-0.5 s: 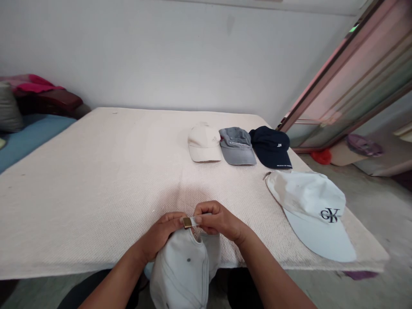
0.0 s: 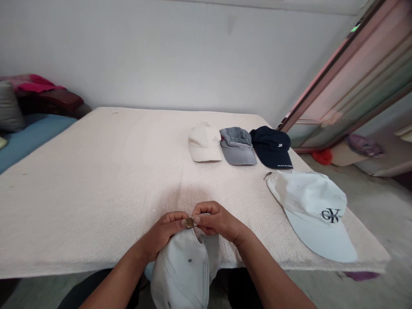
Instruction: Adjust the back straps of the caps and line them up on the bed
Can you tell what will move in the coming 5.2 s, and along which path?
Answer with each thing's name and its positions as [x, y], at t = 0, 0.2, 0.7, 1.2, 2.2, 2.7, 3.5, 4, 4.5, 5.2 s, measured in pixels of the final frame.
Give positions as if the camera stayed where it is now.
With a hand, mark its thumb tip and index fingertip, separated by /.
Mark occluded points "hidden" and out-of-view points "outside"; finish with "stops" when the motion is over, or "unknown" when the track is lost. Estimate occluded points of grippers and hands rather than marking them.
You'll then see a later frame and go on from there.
light grey baseball cap with brass buckle: [184, 268] [184, 268] [184, 267] [182, 265] [184, 269] [183, 269] [182, 273] [182, 269] [185, 263] [232, 226]
left hand: [191, 222]/[190, 230] [190, 220]/[191, 227] [188, 220]/[189, 222] [183, 218]/[188, 217] [184, 219]/[187, 225] [187, 223]/[187, 228] [186, 225]/[188, 233] [186, 222]/[185, 232] [185, 214]/[187, 221] [199, 199]/[211, 202]
right hand: [195, 220]/[199, 224] [195, 216]/[198, 223] [197, 218]/[199, 220] [198, 214]/[199, 220] [191, 218]/[195, 222] [193, 217]/[197, 222] [186, 227]/[193, 229] [194, 215]/[198, 219] [199, 215]/[199, 220] [252, 184]/[246, 181]

